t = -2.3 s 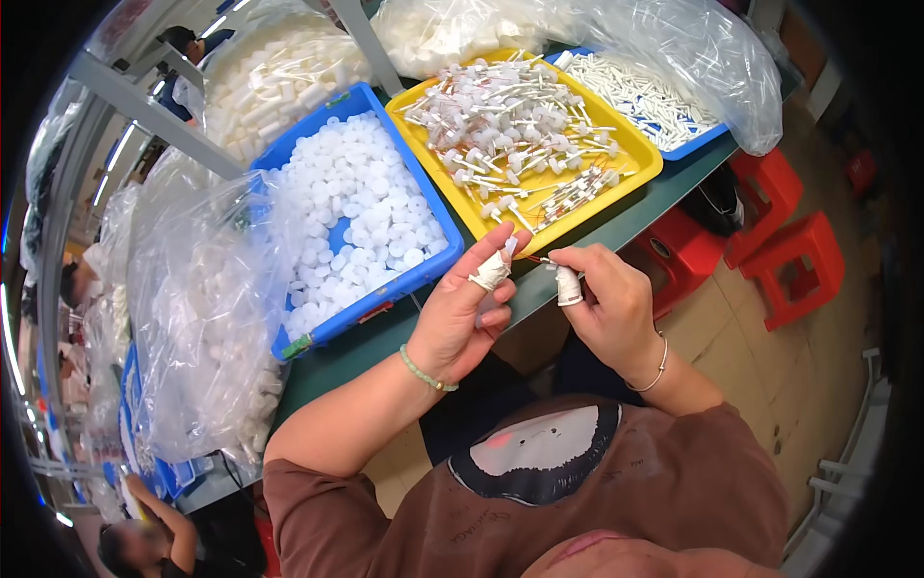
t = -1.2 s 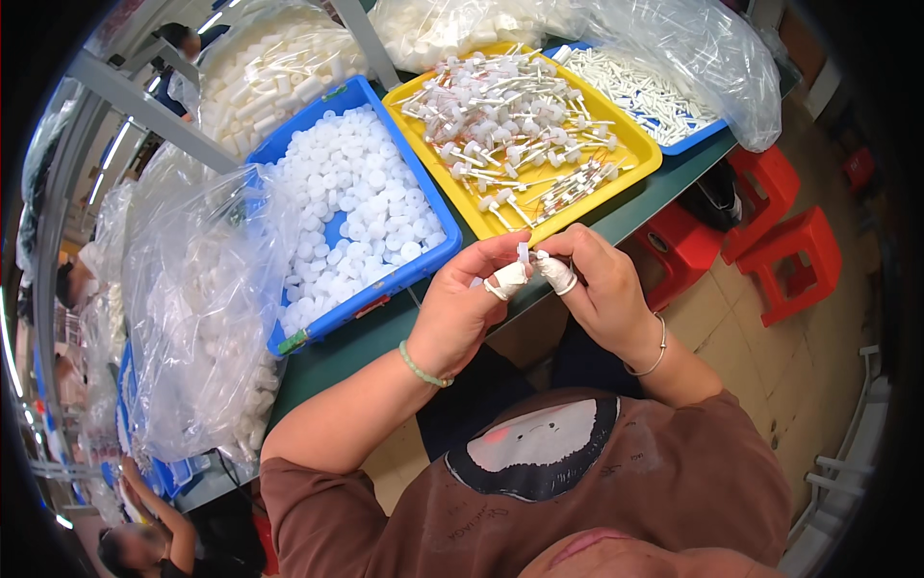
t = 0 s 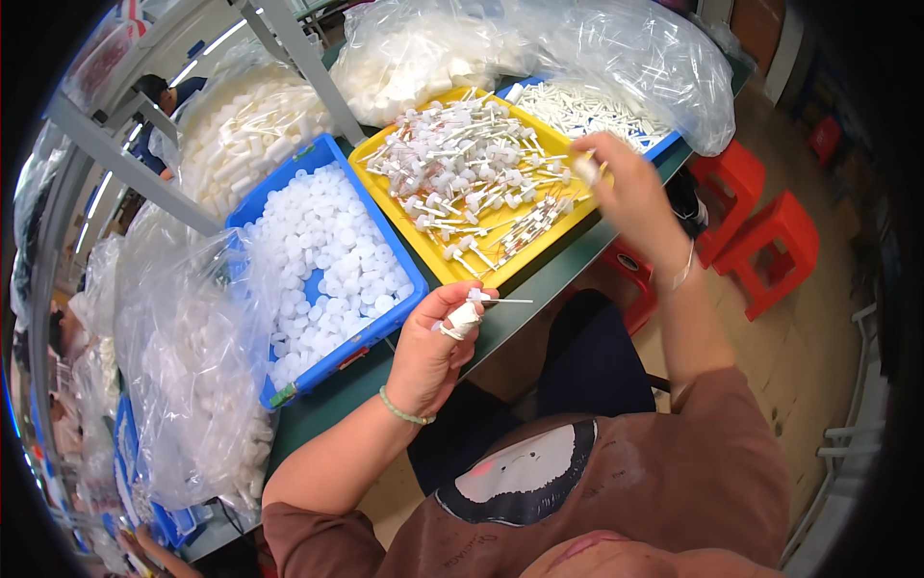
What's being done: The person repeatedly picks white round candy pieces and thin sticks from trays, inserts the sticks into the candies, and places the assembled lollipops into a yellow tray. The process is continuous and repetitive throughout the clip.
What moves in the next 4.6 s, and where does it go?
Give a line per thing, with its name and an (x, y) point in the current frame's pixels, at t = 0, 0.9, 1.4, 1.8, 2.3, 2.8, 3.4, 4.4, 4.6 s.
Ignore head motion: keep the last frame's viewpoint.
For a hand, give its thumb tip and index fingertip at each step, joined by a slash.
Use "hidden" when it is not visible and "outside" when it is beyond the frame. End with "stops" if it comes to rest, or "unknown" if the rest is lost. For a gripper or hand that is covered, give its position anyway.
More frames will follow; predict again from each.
translucent white round piece: hidden hidden hidden hidden hidden hidden (509, 340) (481, 301) (477, 288)
translucent white round piece: hidden hidden hidden hidden hidden hidden (467, 367) (464, 357) (463, 349)
thin stick with white collar: (505, 301) (504, 289) (505, 292) (507, 292) (492, 286) (488, 291) hidden hidden hidden
short white plastic stick: hidden (532, 284) (535, 292) (538, 293) (502, 287) (496, 292) hidden hidden hidden
left hand: (474, 305)/(479, 287) (465, 297)/(473, 278) (469, 300)/(475, 280) (470, 302)/(475, 283) (474, 301)/(478, 280) (475, 304)/(481, 277) (485, 315)/(512, 308) (463, 294)/(493, 276) (465, 292)/(489, 270)
right hand: (598, 172)/(582, 153) (550, 290)/(536, 275) (547, 302)/(531, 284) (549, 304)/(536, 288) (522, 302)/(508, 279) (514, 300)/(506, 288) (516, 217)/(503, 209) (543, 295)/(528, 285) (527, 319)/(515, 308)

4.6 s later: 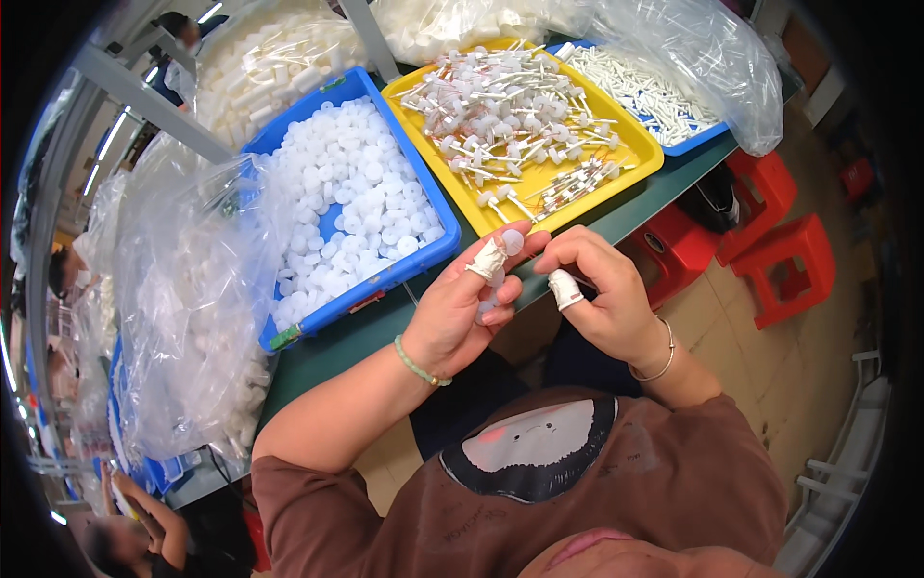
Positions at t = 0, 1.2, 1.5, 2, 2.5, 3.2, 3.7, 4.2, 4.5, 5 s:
translucent white round piece: (511, 241) (516, 247) (514, 247) (516, 249) (515, 248) (520, 249) (525, 257) (526, 258) (523, 264) (502, 245)
thin stick with white collar: hidden hidden hidden hidden (543, 250) (538, 249) (579, 262) (554, 265) (538, 268) (536, 256)
left hand: (500, 243)/(525, 224) (511, 252)/(525, 231) (509, 252)/(524, 231) (515, 265)/(523, 233) (511, 253)/(522, 229) (516, 264)/(525, 229) (522, 269)/(529, 234) (522, 268)/(529, 237) (524, 281)/(526, 245) (498, 253)/(506, 232)
right hand: (562, 281)/(551, 267) (571, 282)/(552, 250) (569, 283)/(551, 250) (566, 282)/(545, 252) (567, 270)/(558, 244) (547, 259)/(556, 246) (551, 267)/(554, 258) (551, 274)/(549, 260) (549, 283)/(547, 276) (603, 203)/(597, 175)

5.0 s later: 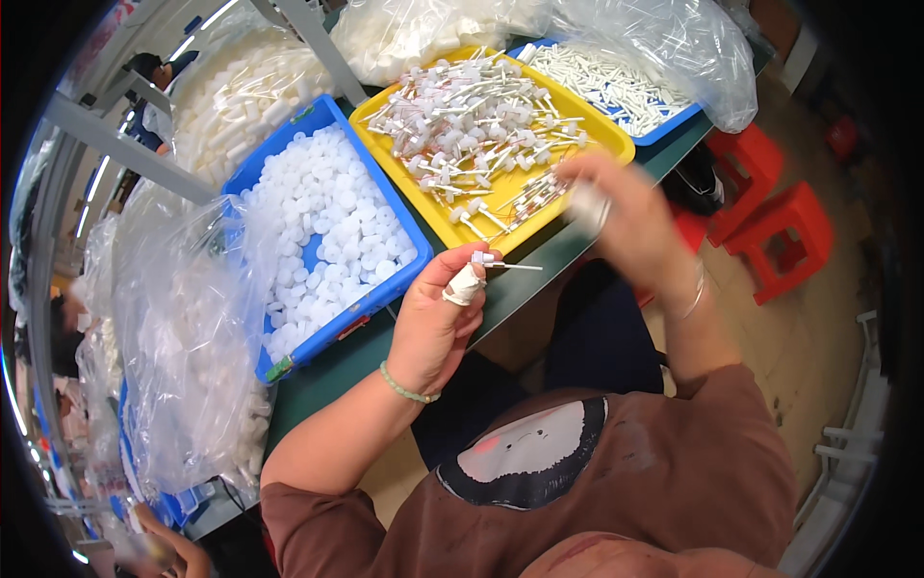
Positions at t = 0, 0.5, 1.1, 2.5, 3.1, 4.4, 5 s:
short white plastic stick: hidden hidden (546, 256) (513, 256) (520, 264) hidden hidden
left hand: (474, 268)/(481, 246) (486, 270)/(494, 243) (474, 265)/(482, 243) (487, 272)/(491, 236) (498, 280)/(500, 239) (503, 297)/(536, 291) (503, 298)/(528, 277)
right hand: (575, 205)/(567, 178) (616, 110)/(616, 106) (559, 269)/(541, 249) (538, 267)/(532, 234) (537, 270)/(538, 256) (527, 137)/(509, 129) (537, 132)/(525, 125)

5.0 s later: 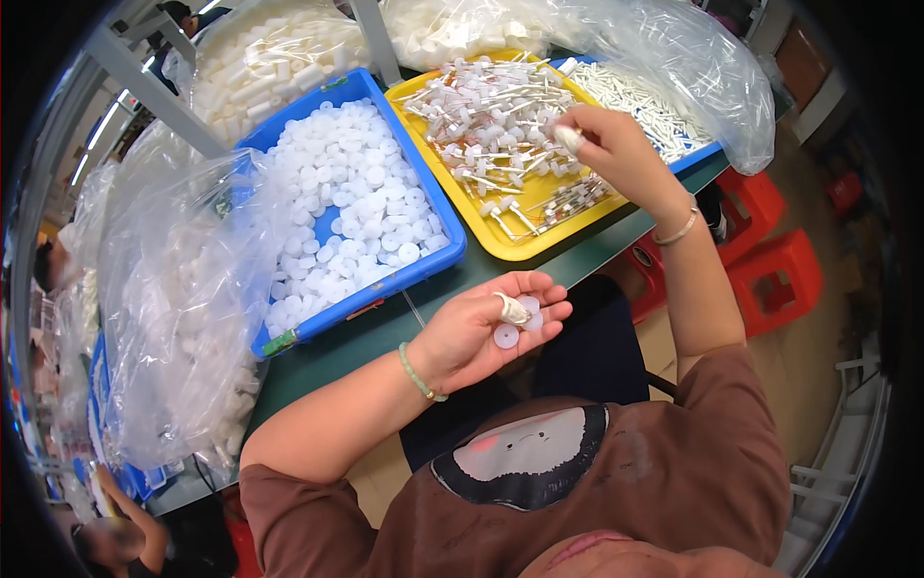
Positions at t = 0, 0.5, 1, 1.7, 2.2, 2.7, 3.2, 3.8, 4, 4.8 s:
translucent white round piece: (530, 306) (525, 278) (529, 273) (529, 264) (518, 255) (527, 258) (525, 257) (518, 251) (520, 254) (518, 266)
translucent white round piece: (505, 335) (487, 332) (487, 329) (488, 320) hidden hidden hidden hidden hidden hidden
thin stick with white collar: hidden hidden hidden (551, 249) (537, 265) (548, 269) (559, 274) (532, 259) (532, 263) (537, 275)
left hand: (525, 298)/(550, 280) (521, 278)/(546, 258) (520, 272)/(543, 259) (512, 266)/(527, 247) (498, 263)/(515, 247) (518, 275)/(526, 240) (515, 270)/(523, 242) (513, 268)/(522, 243) (515, 267)/(521, 247) (515, 277)/(518, 259)
right hand: (573, 142)/(561, 134) (586, 183)/(572, 177) (556, 200)/(537, 192) (567, 257)/(560, 240) (553, 274)/(550, 258) (547, 272)/(556, 254) (550, 276)/(551, 251) (542, 274)/(542, 254) (541, 273)/(545, 255) (554, 280)/(562, 244)

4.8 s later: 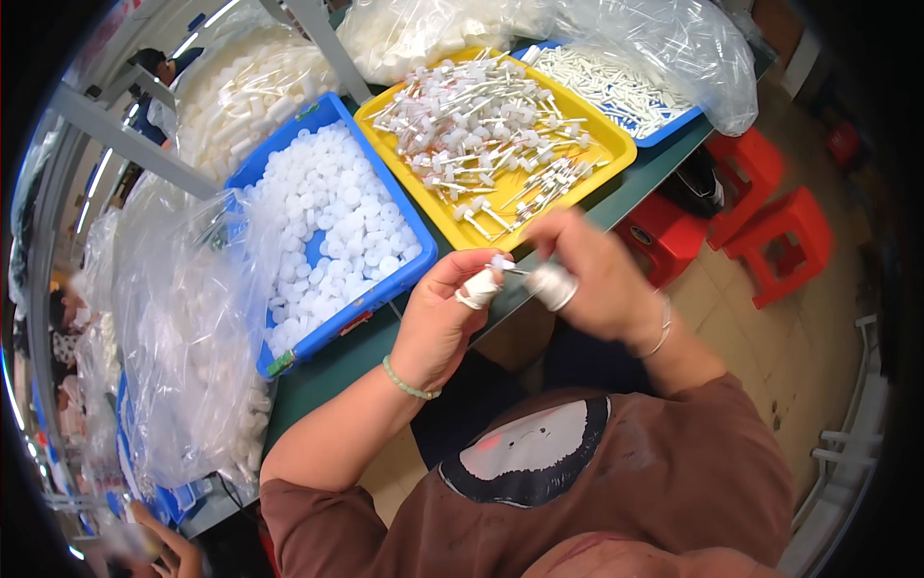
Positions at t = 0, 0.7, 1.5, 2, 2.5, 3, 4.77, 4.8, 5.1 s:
translucent white round piece: hidden hidden hidden hidden (511, 300) (523, 287) (489, 251) (490, 252) (502, 262)
short white plastic stick: hidden hidden (551, 259) (518, 260) hidden hidden hidden hidden hidden
left hand: (494, 276)/(497, 258) (484, 265)/(490, 247) (483, 265)/(486, 244) (496, 271)/(499, 240) (496, 293)/(528, 265) (504, 285)/(531, 265) (475, 265)/(485, 229) (476, 268)/(484, 230) (493, 283)/(498, 242)
right hand: (534, 274)/(537, 237) (636, 99)/(630, 86) (563, 268)/(552, 251) (538, 273)/(529, 260) (548, 157)/(527, 148) (549, 182)/(537, 179) (546, 275)/(538, 250) stops

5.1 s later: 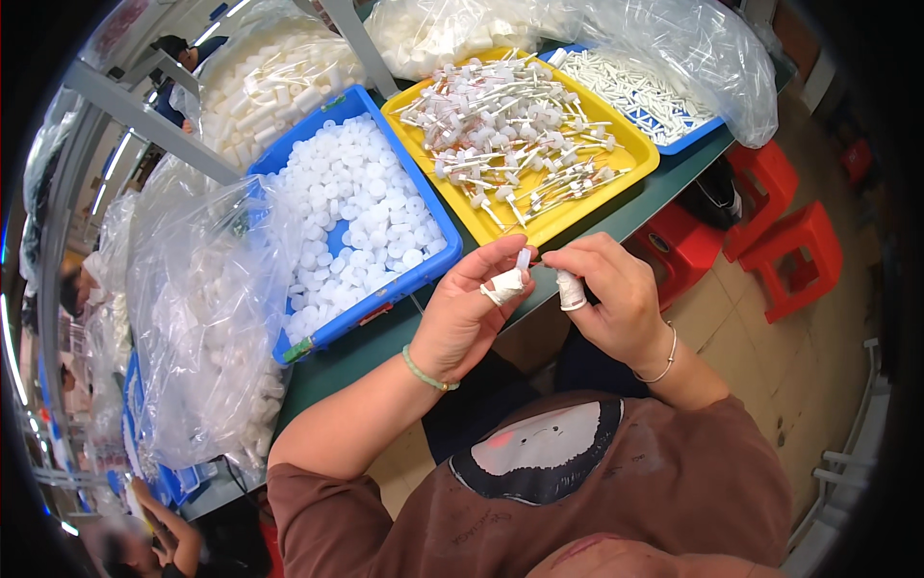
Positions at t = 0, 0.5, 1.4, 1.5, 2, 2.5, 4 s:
translucent white round piece: (523, 260) (529, 267) (535, 279) (539, 273) (515, 255) stops
thin stick with white collar: (540, 260) (559, 274) (549, 269) (548, 269) (543, 266) (544, 263) (531, 255)
short white plastic stick: hidden hidden hidden hidden hidden (635, 120) (539, 257)
left hand: (513, 280)/(519, 241) (524, 285)/(528, 258) (525, 288)/(533, 270) (529, 287)/(534, 269) (504, 262)/(514, 249) (503, 257)/(513, 245) (515, 267)/(521, 237)
right hand: (563, 280)/(556, 255) (552, 281)/(553, 268) (549, 296)/(555, 290) (547, 291)/(549, 287) (664, 126)/(658, 118) (649, 125)/(638, 114) (553, 270)/(550, 258)

